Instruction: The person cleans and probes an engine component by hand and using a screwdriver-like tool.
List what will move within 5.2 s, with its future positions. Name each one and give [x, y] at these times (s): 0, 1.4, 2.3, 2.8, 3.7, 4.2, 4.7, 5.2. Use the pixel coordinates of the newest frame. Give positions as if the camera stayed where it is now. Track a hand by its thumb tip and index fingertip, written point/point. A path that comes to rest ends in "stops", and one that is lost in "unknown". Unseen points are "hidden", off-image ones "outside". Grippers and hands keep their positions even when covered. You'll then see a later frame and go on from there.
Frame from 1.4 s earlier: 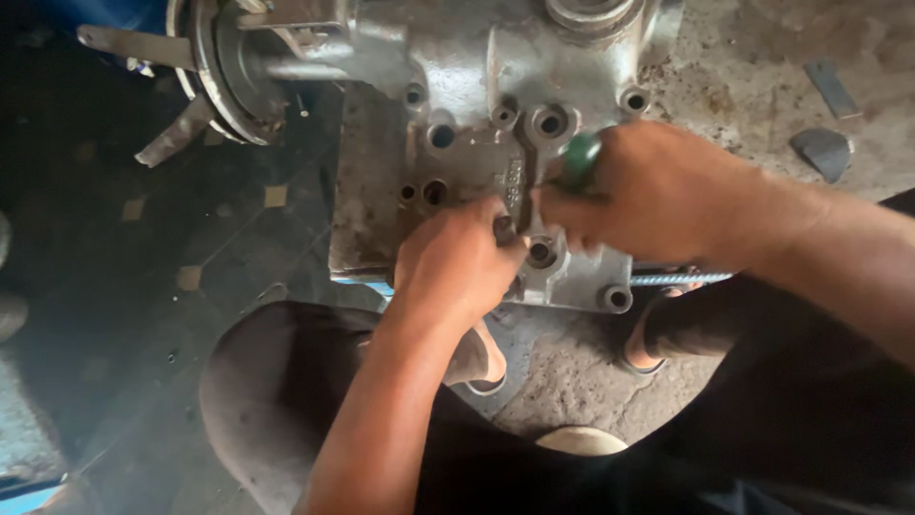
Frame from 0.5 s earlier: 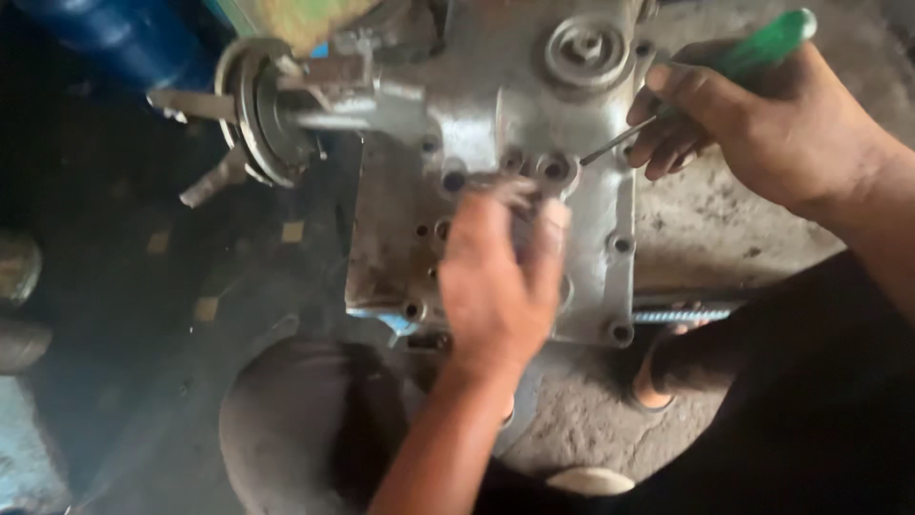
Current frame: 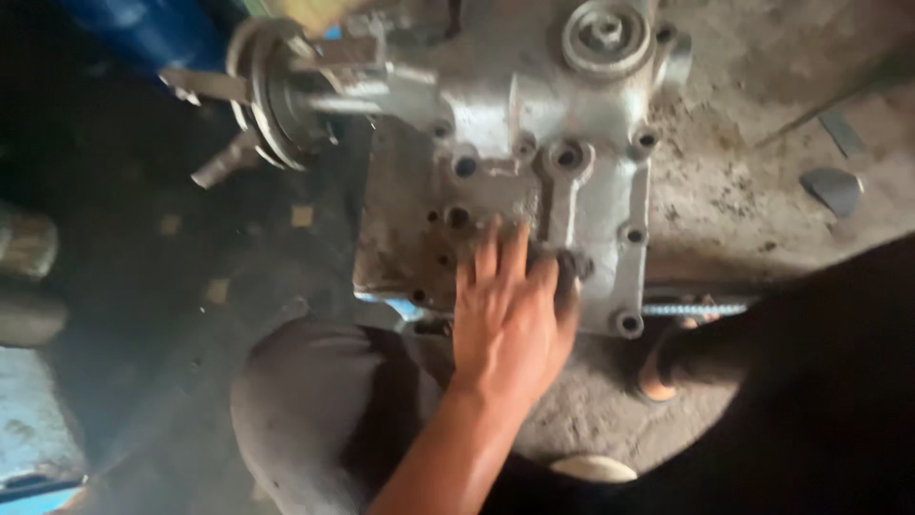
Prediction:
green-handled screwdriver: [844, 97] hidden [664, 216] [674, 232] [632, 261] [604, 264] [617, 253] [626, 248]
dark scrubbing wad: [562, 267] [564, 279] [577, 295] [570, 291] [575, 291] [572, 297] [577, 299] [577, 303]
left hand: [576, 301]/[553, 275] [565, 304]/[547, 278] [572, 316]/[557, 279] [561, 303]/[543, 264] [561, 314]/[542, 268] [574, 312]/[553, 271] [564, 316]/[553, 281] [561, 322]/[555, 284]
right hand: [692, 114]/[673, 104] [619, 260]/[603, 251] [666, 197]/[646, 169] [671, 239]/[651, 229] [606, 276]/[603, 265] [593, 286]/[594, 274] [595, 273]/[592, 266] [597, 278]/[599, 269]

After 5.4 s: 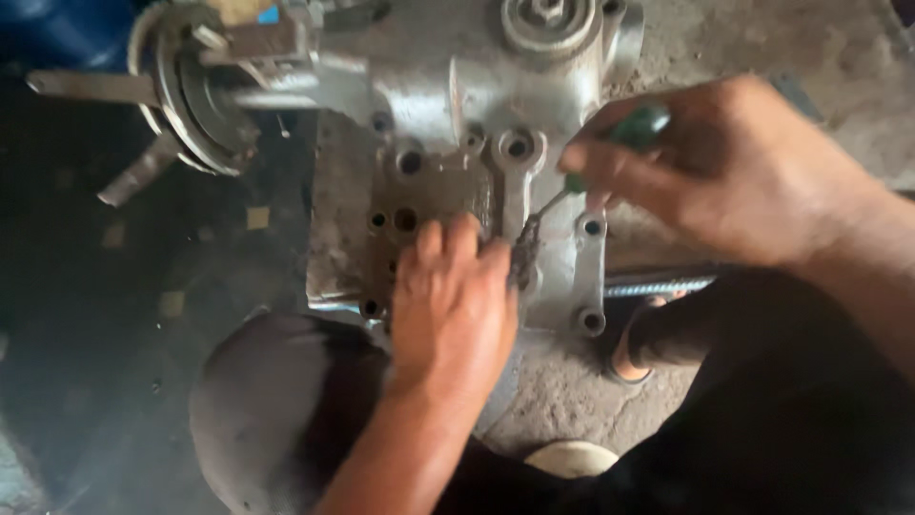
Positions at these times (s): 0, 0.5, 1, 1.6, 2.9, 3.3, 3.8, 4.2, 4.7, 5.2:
green-handled screwdriver: [593, 167] outside outside outside outside outside outside outside outside outside
dark scrubbing wad: [522, 262] [522, 291] [482, 321] outside outside outside outside outside outside outside
left hand: [511, 301]/[501, 275] [508, 321]/[487, 309] [455, 328]/[450, 315] outside outside outside outside outside outside outside
right hand: [565, 170]/[568, 159] outside outside outside outside outside outside outside outside outside

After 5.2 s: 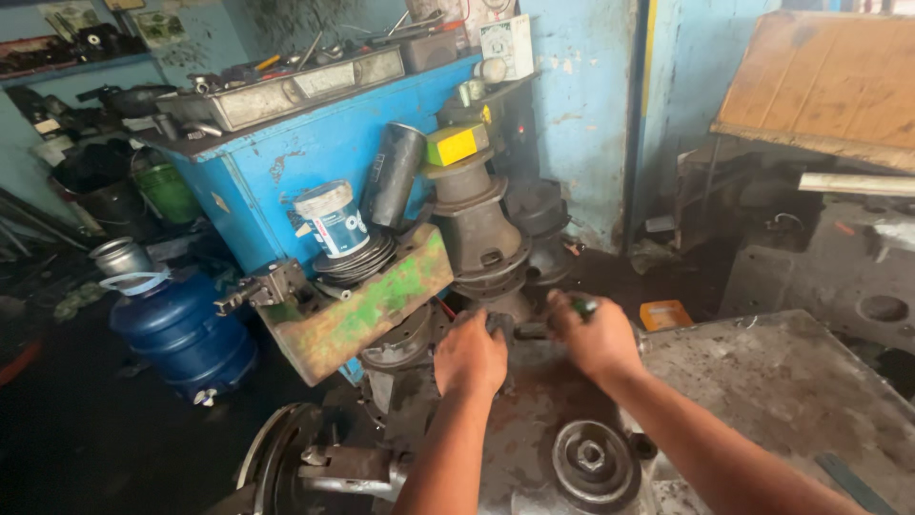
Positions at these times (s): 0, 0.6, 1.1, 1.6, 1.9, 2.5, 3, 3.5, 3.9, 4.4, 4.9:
green-handled screwdriver: [575, 309] [582, 308] [559, 316] [523, 303] [519, 311] [506, 301] [525, 284] [515, 283] [539, 285] [561, 279] [600, 328]
dark scrubbing wad: [499, 326] [499, 326] [530, 334] hidden hidden hidden [519, 330] stops
left hand: [499, 325]/[484, 309] [500, 328]/[486, 317] [534, 337]/[528, 321] [524, 333]/[520, 327] [514, 329]/[507, 322] [526, 342]/[513, 329] [529, 327]/[522, 321] [511, 326]/[507, 325] [513, 327]/[505, 323] stops
right hand: [553, 293]/[554, 317] [561, 293]/[562, 315] [538, 299]/[550, 315] [506, 300]/[525, 283] [499, 316]/[522, 296] [487, 302]/[512, 280] [505, 288]/[534, 289] [495, 280]/[510, 286] [521, 279]/[539, 287] [551, 281]/[572, 281] [603, 312]/[600, 321]

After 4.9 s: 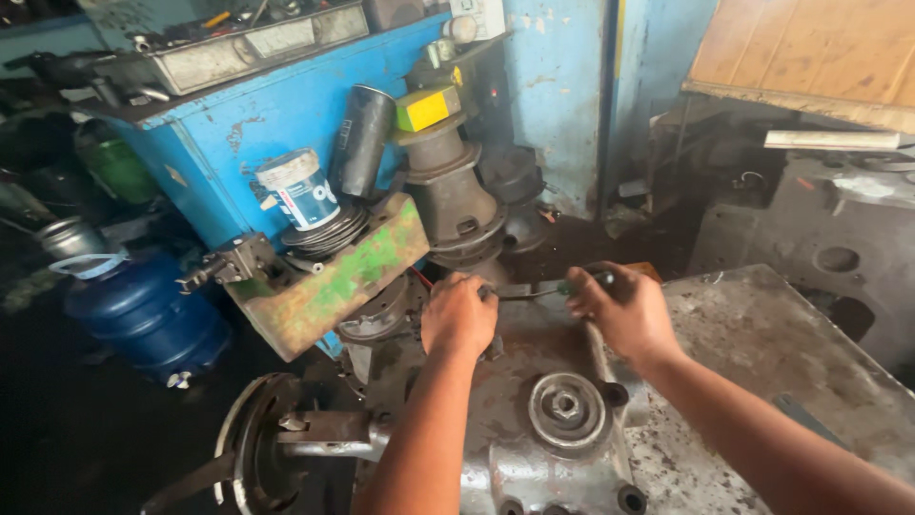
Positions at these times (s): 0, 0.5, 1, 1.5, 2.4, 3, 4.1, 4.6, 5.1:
green-handled screwdriver: [569, 288] [563, 293] [556, 298] [546, 305] [553, 296] [548, 295] [554, 279] [544, 292] [554, 301]
left hand: [491, 295]/[484, 288] [494, 295]/[491, 287] [500, 293]/[486, 287] [498, 296]/[488, 288] [494, 298]/[483, 290] [490, 296]/[480, 291] [474, 284]/[460, 273] stops
right hand: [572, 272]/[569, 282] [570, 274]/[569, 286] [553, 308]/[549, 291] [543, 306]/[549, 297] [549, 299]/[556, 294] [540, 303]/[547, 299] [564, 289]/[553, 274] [554, 300]/[555, 289] [552, 311]/[561, 298]

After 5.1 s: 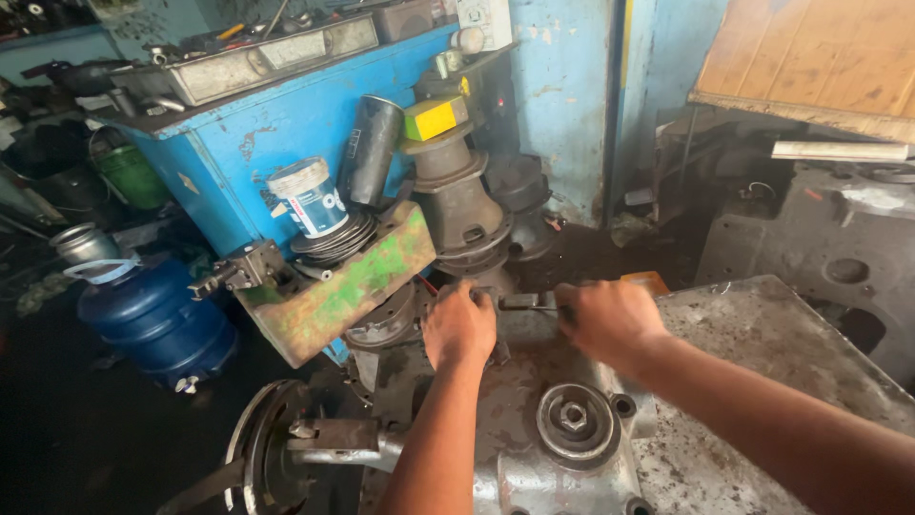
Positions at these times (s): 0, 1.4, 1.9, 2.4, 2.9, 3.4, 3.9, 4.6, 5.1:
right hand: [558, 320]/[567, 306] [562, 323]/[566, 309] [560, 321]/[562, 310] [553, 322]/[562, 309] [548, 321]/[556, 308] [539, 315]/[549, 309] [560, 316]/[559, 298] [559, 318]/[574, 306] [558, 311]/[571, 310]

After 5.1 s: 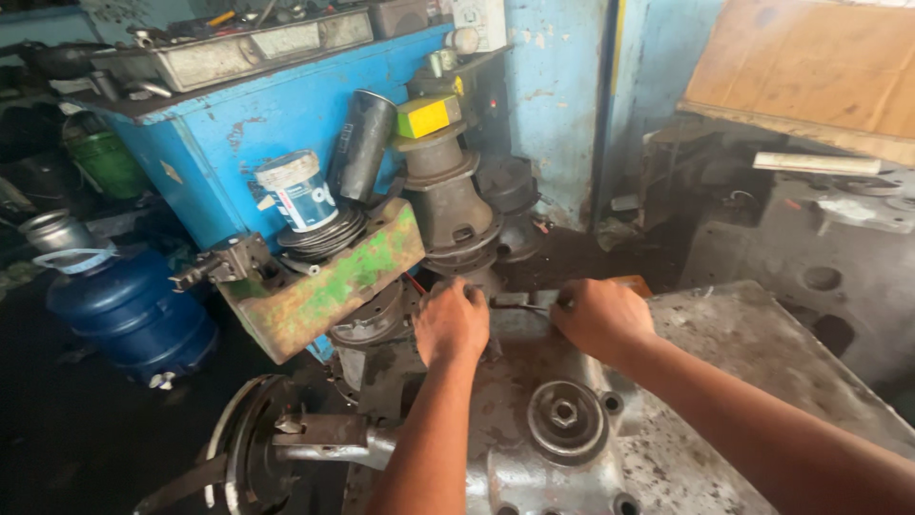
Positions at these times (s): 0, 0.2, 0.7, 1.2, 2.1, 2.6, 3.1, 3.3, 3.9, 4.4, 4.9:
green-handled screwdriver: [555, 305] [549, 306] [545, 300] [525, 302] [539, 303] [537, 299] [541, 300] [541, 304] [542, 302] [546, 305] [525, 303]
dark scrubbing wad: [475, 293] [473, 294] [472, 294] [472, 293] [475, 297] [473, 295] [454, 290] [456, 292] [463, 289] [481, 295] [487, 300]
left hand: [475, 290]/[466, 288] [476, 291]/[463, 290] [475, 289]/[461, 288] [472, 290]/[463, 289] [474, 292]/[461, 288] [475, 287]/[463, 281] [457, 282]/[452, 283] [460, 284]/[451, 284] [466, 282]/[451, 278] [484, 293]/[469, 293] [490, 297]/[482, 290]
right hand: [550, 309]/[562, 308] [549, 309]/[557, 307] [543, 308]/[554, 301] [522, 308]/[531, 305] [535, 309]/[542, 297] [531, 304]/[538, 298] [539, 311]/[542, 304] [542, 313]/[544, 305] [551, 310]/[563, 310] [541, 314]/[553, 306] [542, 308]/[548, 303]

